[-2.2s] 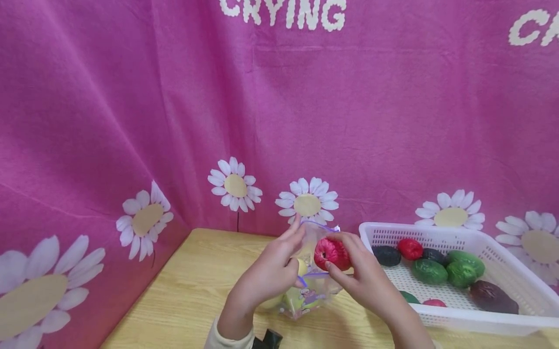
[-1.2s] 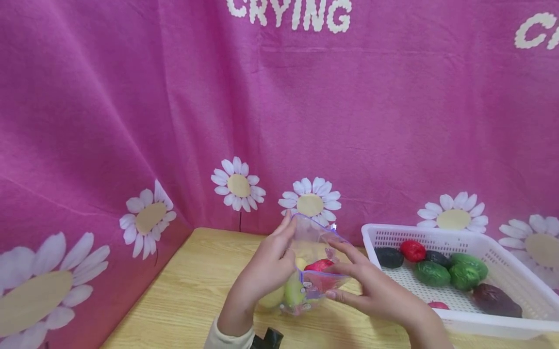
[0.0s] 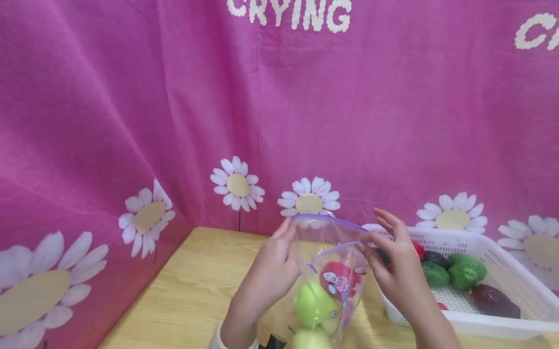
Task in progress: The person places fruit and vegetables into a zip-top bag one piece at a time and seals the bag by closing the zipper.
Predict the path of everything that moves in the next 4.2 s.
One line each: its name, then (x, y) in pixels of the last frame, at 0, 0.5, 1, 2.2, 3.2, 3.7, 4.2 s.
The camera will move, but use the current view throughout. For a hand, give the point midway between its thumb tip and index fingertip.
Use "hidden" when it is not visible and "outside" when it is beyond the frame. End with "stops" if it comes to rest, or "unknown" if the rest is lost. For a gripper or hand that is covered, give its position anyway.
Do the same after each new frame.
clear zip-top bag with purple zipper: (327, 278) (335, 279) (319, 259) (310, 260) stops
red wax apple: (339, 280) (350, 300) (328, 252) (319, 248) (319, 247) (312, 251) (314, 253)
left hand: (298, 231) (303, 229) (301, 226) (290, 220) (289, 221) (288, 219) (293, 220)
right hand: (357, 242) (369, 248) (348, 250) (389, 286) unknown

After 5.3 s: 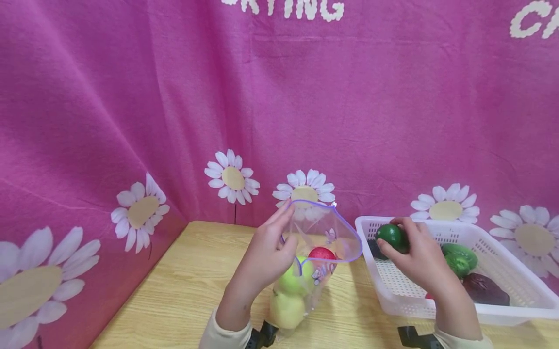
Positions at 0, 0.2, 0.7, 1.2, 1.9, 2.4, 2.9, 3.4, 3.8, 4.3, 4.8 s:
red wax apple: (322, 260) (322, 260) (322, 260) (322, 260) (322, 260) (322, 260) (322, 260) (322, 260) (322, 260) (320, 276) (317, 274)
smooth dark green lime: (391, 238) (390, 228) (351, 226) (341, 230) (341, 236) (341, 235) (340, 234) (340, 235) (322, 244) (315, 249) (317, 253)
right hand: (384, 232) (382, 224) (347, 224) (337, 229) (339, 231) (338, 231) (338, 231) (337, 231) (333, 238) (343, 246) (352, 236)

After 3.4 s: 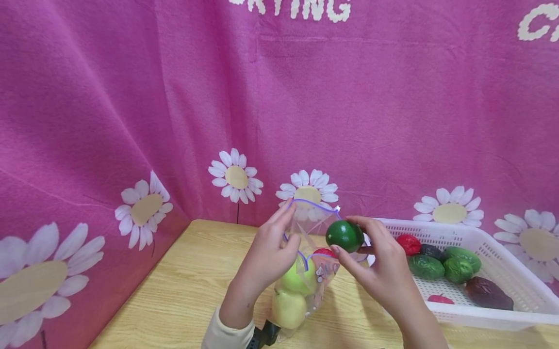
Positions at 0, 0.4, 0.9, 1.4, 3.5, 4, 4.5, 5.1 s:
red wax apple: (324, 261) (324, 261) (324, 277) stops
smooth dark green lime: (344, 236) (326, 245) (318, 250) (320, 253) (313, 252) stops
small red wax apple: (440, 301) (440, 301) (440, 301) (440, 301) hidden hidden (411, 275) (388, 227)
right hand: (341, 232) (337, 239) (346, 247) (355, 237) unknown

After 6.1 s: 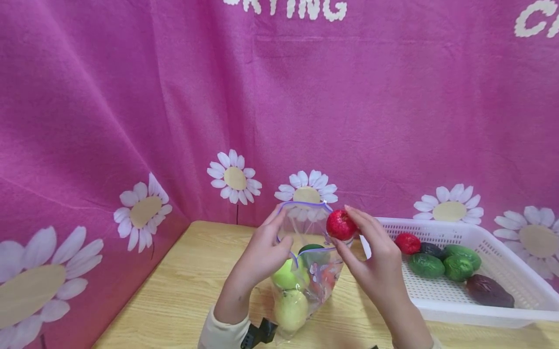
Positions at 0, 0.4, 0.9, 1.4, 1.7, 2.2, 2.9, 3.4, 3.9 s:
small red wax apple: (341, 225) (339, 227) (337, 229) (341, 229) (341, 230) (326, 245) (314, 266) stops
right hand: (342, 223) (339, 227) (335, 227) (338, 229) (337, 229) (332, 226) (334, 232) (332, 236) (331, 237)

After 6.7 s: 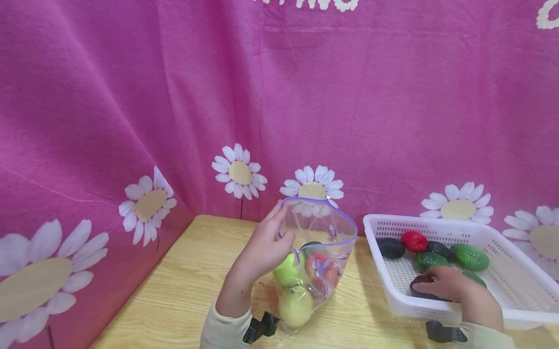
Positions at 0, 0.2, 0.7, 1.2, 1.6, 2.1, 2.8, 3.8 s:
dark purple wax apple: hidden (419, 287) (413, 279) (412, 240) (389, 212) (358, 217) (324, 245) (324, 245)

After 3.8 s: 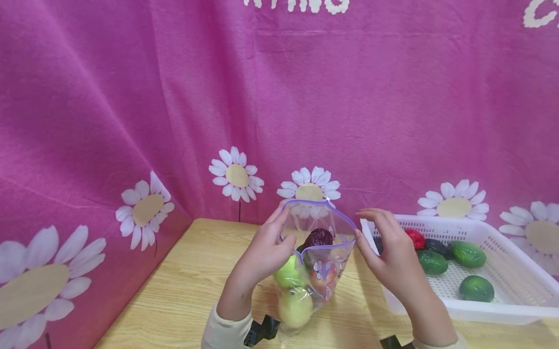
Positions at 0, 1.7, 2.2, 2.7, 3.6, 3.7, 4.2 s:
bumpy green avocado: (476, 289) hidden hidden (413, 274) (393, 220) (389, 219) (343, 230)

